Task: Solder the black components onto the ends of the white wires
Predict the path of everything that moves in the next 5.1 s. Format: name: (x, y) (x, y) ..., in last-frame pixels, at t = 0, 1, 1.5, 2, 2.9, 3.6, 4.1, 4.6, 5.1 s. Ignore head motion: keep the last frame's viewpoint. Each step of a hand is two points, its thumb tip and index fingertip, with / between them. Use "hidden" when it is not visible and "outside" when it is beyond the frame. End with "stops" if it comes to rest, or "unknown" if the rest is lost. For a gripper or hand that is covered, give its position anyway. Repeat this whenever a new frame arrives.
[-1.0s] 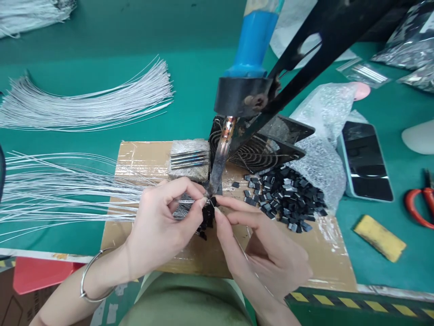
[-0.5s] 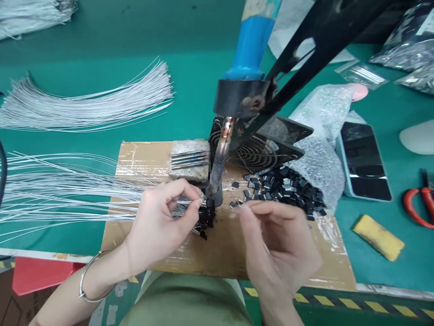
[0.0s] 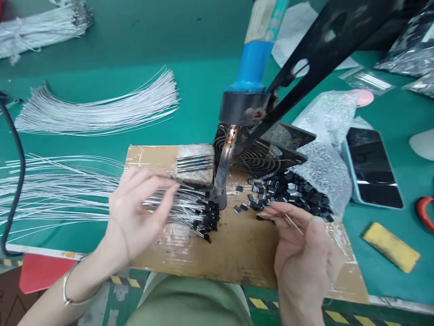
thin solder wire: (298, 230) (303, 243) (274, 258) (242, 256) (247, 245) (246, 242) (248, 243) (249, 243) (252, 238)
pair of white wires: hidden (65, 134) (79, 181) (113, 192) (116, 187) (117, 185) stops
left hand: (172, 183)/(174, 187) (137, 118)/(135, 121) (152, 206)/(144, 217) (184, 228)/(187, 226) (207, 220)/(203, 230) (203, 219)/(198, 230) (204, 221)/(199, 231) (203, 221)/(199, 232) (202, 217)/(199, 229)
right hand: (317, 221)/(277, 208) (305, 218)/(270, 216) (245, 226)/(231, 235) (213, 232)/(215, 250) (222, 222)/(212, 221) (215, 226)/(211, 226) (218, 228)/(213, 229) (217, 227)/(211, 229) (217, 221)/(210, 225)

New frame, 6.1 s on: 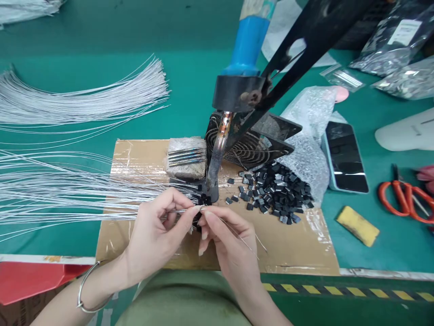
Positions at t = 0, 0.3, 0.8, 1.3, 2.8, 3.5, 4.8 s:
thin solder wire: (240, 235) (240, 235) (240, 236) (242, 233) (272, 242) (271, 235) (253, 238)
small black component: (229, 200) (229, 200) (229, 200) (229, 200) (229, 200) (236, 199) (210, 209)
left hand: (196, 207)/(192, 217) (196, 210)/(193, 218) (196, 211)/(195, 220) (194, 211)/(194, 222) (195, 209)/(195, 215) (195, 209)/(195, 217) (201, 209)/(203, 221)
right hand: (209, 214)/(202, 212) (208, 214)/(202, 214) (208, 216)/(204, 217) (210, 216)/(205, 218) (245, 205)/(234, 199) (237, 204)/(233, 201) (212, 208)/(209, 208)

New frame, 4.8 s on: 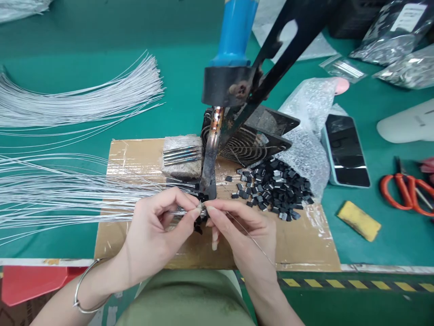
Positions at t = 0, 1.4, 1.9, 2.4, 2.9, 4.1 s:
small black component: (204, 209) (204, 189) stops
left hand: (197, 209)/(199, 221) (199, 189)/(199, 197) stops
right hand: (208, 207)/(205, 208) (222, 210)/(227, 223) (223, 209)/(229, 224) (222, 207)/(227, 222) (221, 209)/(226, 223) (218, 208)/(223, 222)

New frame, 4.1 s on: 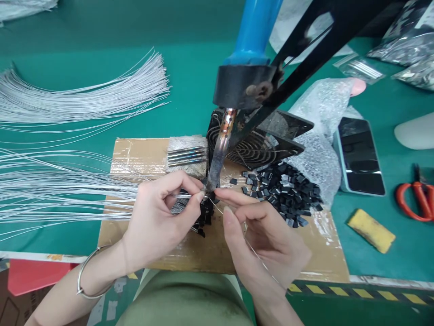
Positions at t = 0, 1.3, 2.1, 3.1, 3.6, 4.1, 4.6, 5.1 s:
thin solder wire: (247, 244) (243, 245) (239, 245) (238, 243) (238, 244) (292, 241) (303, 244) (300, 241)
left hand: (203, 194)/(204, 202) (200, 196)/(203, 204) (201, 198)/(203, 205) (200, 199)/(202, 208) (199, 199)/(202, 207) (180, 195)/(184, 202) (130, 126)/(126, 124) (154, 116)/(152, 118)
right hand: (223, 212)/(228, 227) (219, 213)/(223, 226) (218, 212)/(221, 224) (218, 210)/(218, 220) (217, 211)/(218, 221) (275, 203)/(276, 215) (277, 200)/(273, 208) (273, 198)/(273, 206)

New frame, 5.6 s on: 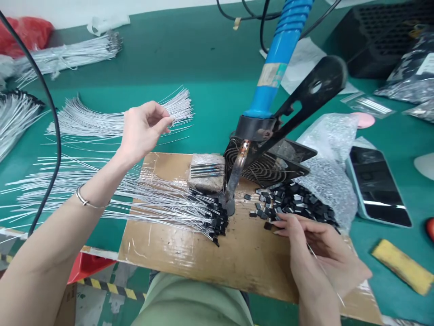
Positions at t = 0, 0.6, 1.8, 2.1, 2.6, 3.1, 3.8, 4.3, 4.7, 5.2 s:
thin solder wire: (319, 262) (319, 265) (290, 270) (283, 271) (248, 264) (250, 262) (259, 257) (256, 247) (254, 244) (255, 243)
pair of white wires: (112, 137) (116, 153) (119, 149) (128, 189) (135, 195) (135, 198) (139, 201) (141, 187) stops
left hand: (172, 121)/(170, 125) (176, 153)/(173, 157) (175, 148)/(171, 154) (194, 226)/(185, 233) (205, 232)/(197, 243) (207, 237)/(213, 244) (216, 234)/(218, 248) (217, 223)/(215, 236) stops

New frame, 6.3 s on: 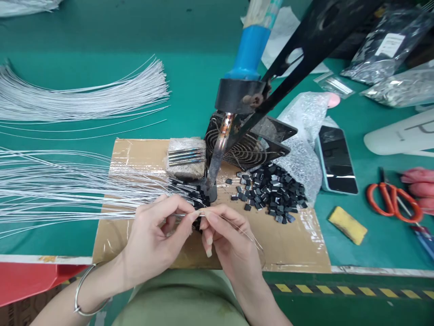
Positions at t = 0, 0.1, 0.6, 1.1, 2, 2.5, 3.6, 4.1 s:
thin solder wire: (239, 229) (240, 229) (241, 229) (240, 234) (242, 231) (241, 233) (276, 236) (264, 232)
small black component: (234, 197) (234, 197) (234, 197) (234, 197) (234, 197) (234, 197) (239, 197) (224, 205)
left hand: (191, 212)/(194, 223) (190, 212)/(194, 223) (192, 212)/(195, 221) (193, 212)/(198, 222) (193, 216)/(196, 226) (195, 212)/(198, 221) (192, 208)/(195, 212) (192, 207)/(194, 211)
right hand: (208, 213)/(202, 218) (207, 213)/(201, 217) (211, 211)/(202, 214) (207, 216)/(202, 215) (207, 217)/(203, 224) (209, 214)/(204, 215) (239, 201)/(242, 197) (227, 205)/(225, 198)

